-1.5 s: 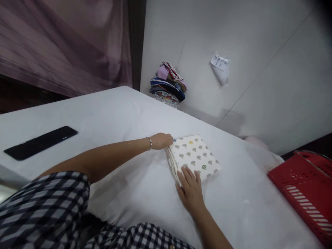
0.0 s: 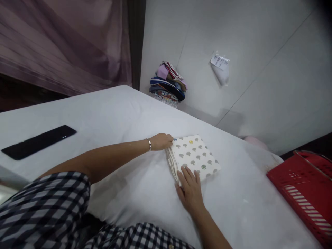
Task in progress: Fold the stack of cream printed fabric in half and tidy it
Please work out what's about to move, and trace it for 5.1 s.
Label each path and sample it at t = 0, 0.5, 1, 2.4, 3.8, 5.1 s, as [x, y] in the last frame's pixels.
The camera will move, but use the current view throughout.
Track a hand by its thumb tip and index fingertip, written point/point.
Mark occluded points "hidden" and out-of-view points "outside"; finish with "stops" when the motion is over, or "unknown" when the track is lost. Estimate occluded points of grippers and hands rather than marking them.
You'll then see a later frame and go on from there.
left hand: [171, 144]/[167, 146] [170, 146]/[168, 148] [170, 145]/[168, 148] [167, 151]/[170, 152] [175, 164]/[178, 164] [176, 140]/[169, 138]
right hand: [180, 184]/[178, 173] [180, 184]/[177, 172] [180, 184]/[178, 172] [181, 185]/[178, 174] [182, 186]/[181, 171] [173, 180]/[175, 165]

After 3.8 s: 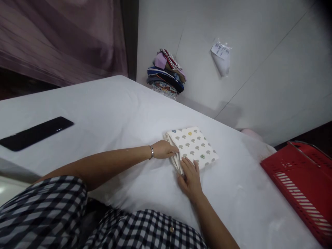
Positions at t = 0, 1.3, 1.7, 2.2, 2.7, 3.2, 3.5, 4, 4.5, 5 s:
folded cream printed fabric: [189, 148] [190, 149] [186, 150] [183, 156] stops
left hand: [174, 154]/[177, 154] [175, 132]/[168, 130] [172, 138]/[164, 141] [177, 142]/[181, 133] [180, 148]/[180, 136] [188, 140]/[187, 131] [188, 140]/[186, 130] [180, 159]/[181, 147] [170, 139]/[164, 135] [171, 140]/[164, 142]
right hand: [181, 174]/[180, 161] [173, 169]/[175, 155] [180, 176]/[176, 161] [189, 162]/[190, 149] [189, 154]/[197, 148] [193, 147]/[201, 144] [196, 148]/[202, 143] [179, 188]/[181, 171] [205, 168]/[203, 166] [200, 160]/[195, 162]

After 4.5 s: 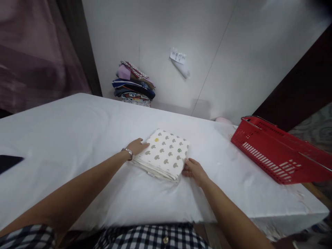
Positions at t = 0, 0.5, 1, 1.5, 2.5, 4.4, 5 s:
folded cream printed fabric: [162, 155] [163, 155] [161, 153] [186, 159] [187, 159] [164, 143] [164, 142]
left hand: [149, 143]/[143, 141] [149, 144]/[144, 148] [149, 144]/[143, 148] [170, 164]/[167, 168] [159, 142]/[164, 140] [156, 126]/[152, 120] [176, 147]/[177, 141]
right hand: [185, 158]/[184, 158] [179, 153]/[176, 156] [178, 159]/[177, 156] [204, 155]/[201, 150] [201, 156]/[202, 156] unknown

